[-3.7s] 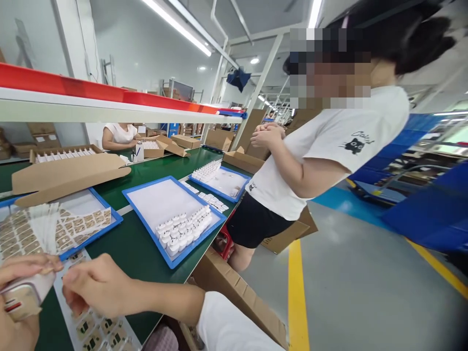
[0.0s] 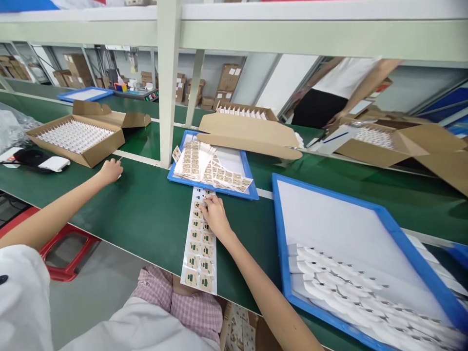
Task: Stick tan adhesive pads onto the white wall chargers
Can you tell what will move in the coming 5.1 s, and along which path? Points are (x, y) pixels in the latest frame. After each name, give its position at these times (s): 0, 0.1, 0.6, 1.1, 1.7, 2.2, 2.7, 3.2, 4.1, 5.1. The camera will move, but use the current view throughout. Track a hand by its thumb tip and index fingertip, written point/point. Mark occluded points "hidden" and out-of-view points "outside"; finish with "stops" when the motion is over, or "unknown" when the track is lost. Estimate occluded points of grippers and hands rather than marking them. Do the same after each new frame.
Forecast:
white wall charger: (118, 175) (121, 173) (193, 192) (194, 196) (192, 195) (219, 207) (237, 179) (218, 174) (236, 173) (235, 174)
tan adhesive pad: hidden hidden hidden hidden (206, 210) (230, 174) (307, 160) (246, 165) (246, 186) (243, 185)
left hand: (130, 173)/(128, 167) (133, 170)/(130, 166) (197, 186)/(195, 188) (195, 195)/(192, 192) (196, 194)/(192, 192) (227, 211)/(235, 199) (260, 199)/(251, 164) (250, 171)/(241, 155) (245, 201)/(254, 171) (245, 201)/(252, 169)
right hand: (201, 204)/(200, 205) (200, 204)/(200, 205) (197, 207)/(200, 200) (200, 209)/(200, 205) (206, 209)/(203, 216) (232, 171)/(226, 176) (316, 151)/(302, 175) (247, 168)/(240, 183) (263, 179)/(260, 202) (258, 179)/(256, 202)

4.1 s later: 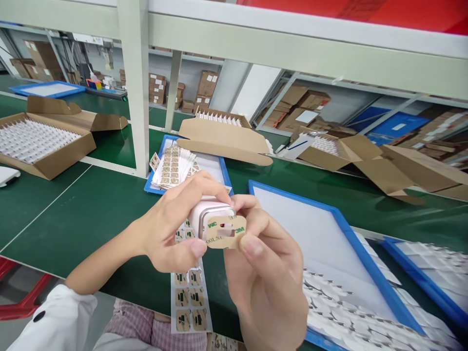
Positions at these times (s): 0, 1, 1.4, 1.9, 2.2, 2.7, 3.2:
white wall charger: (211, 216) (210, 218) (208, 216) (206, 216) (205, 215) (199, 201) (202, 200)
tan adhesive pad: (224, 231) (220, 230) (218, 226) (214, 223) (212, 221) (203, 205) (204, 203)
left hand: (223, 267)/(233, 212) (223, 267)/(231, 211) (224, 264)/(228, 211) (226, 251)/(228, 210) (221, 242)/(227, 206) (213, 224)/(211, 193) (200, 212)/(210, 193)
right hand: (245, 228)/(242, 254) (239, 227)/(237, 252) (231, 222)/(232, 246) (227, 221)/(227, 245) (221, 220)/(222, 241) (218, 207)/(240, 227) (222, 195)/(211, 212)

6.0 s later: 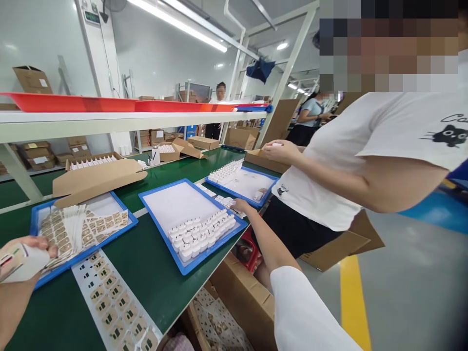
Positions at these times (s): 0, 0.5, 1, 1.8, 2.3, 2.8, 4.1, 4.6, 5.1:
white wall charger: hidden hidden outside (0, 299) outside (21, 281) (13, 290) (16, 293) (11, 287)
tan adhesive pad: hidden hidden hidden (2, 298) outside (23, 281) (17, 287) (17, 292) (14, 287)
clear sheet of white faceplates: (229, 204) (231, 206) (234, 208) (32, 269) (38, 256) (53, 271) (59, 265) (57, 264) (60, 257)

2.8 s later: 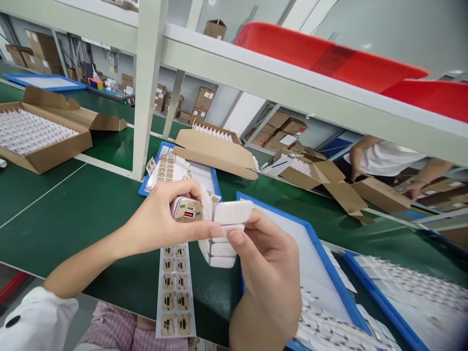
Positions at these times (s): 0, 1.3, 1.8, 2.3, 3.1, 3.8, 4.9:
white wall charger: (187, 209) (182, 212) (186, 219) (186, 211) (197, 223) (198, 218) (193, 209)
tan adhesive pad: (189, 211) (185, 212) (187, 218) (188, 213) (198, 224) (197, 216) (195, 215)
clear sheet of white faceplates: (223, 232) (241, 239) (246, 238) (236, 225) (217, 244) (222, 245) (223, 221)
left hand: (226, 232)/(201, 216) (213, 205)/(211, 207) (232, 228)/(214, 242) (227, 215)/(215, 202) (240, 234)/(242, 231) (234, 218)/(234, 231) (219, 199)/(214, 209)
right hand: (226, 227)/(221, 226) (255, 227)/(235, 231) (265, 230)/(250, 239) (232, 228)/(221, 232) (241, 228)/(237, 234) (237, 216)/(233, 222) (242, 201)/(240, 208)

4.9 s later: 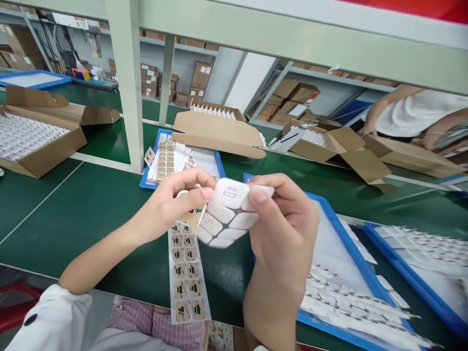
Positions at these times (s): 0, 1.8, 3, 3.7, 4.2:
white wall charger: (192, 202) hidden (218, 237) (227, 256) (227, 258)
clear sheet of white faceplates: (227, 213) (209, 207) (230, 285) (250, 316) (258, 322)
left hand: (221, 187)/(216, 199) (202, 184)/(198, 194) (247, 264)/(245, 258) (259, 285)/(247, 274) (253, 277)/(248, 274)
right hand: (248, 186)/(246, 194) (216, 184)/(217, 176) (245, 257)/(239, 257) (281, 287)/(263, 278) (297, 294)/(276, 284)

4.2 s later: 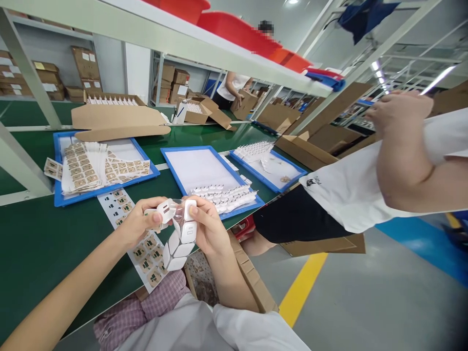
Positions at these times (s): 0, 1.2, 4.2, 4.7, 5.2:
white wall charger: (153, 214) (154, 206) hidden hidden (250, 266)
clear sheet of white faceplates: (181, 237) (201, 225) hidden hidden (258, 258)
left hand: (164, 213)/(174, 216) (149, 197)/(163, 195) unknown
right hand: (188, 205)/(185, 209) (221, 194)/(219, 202) unknown

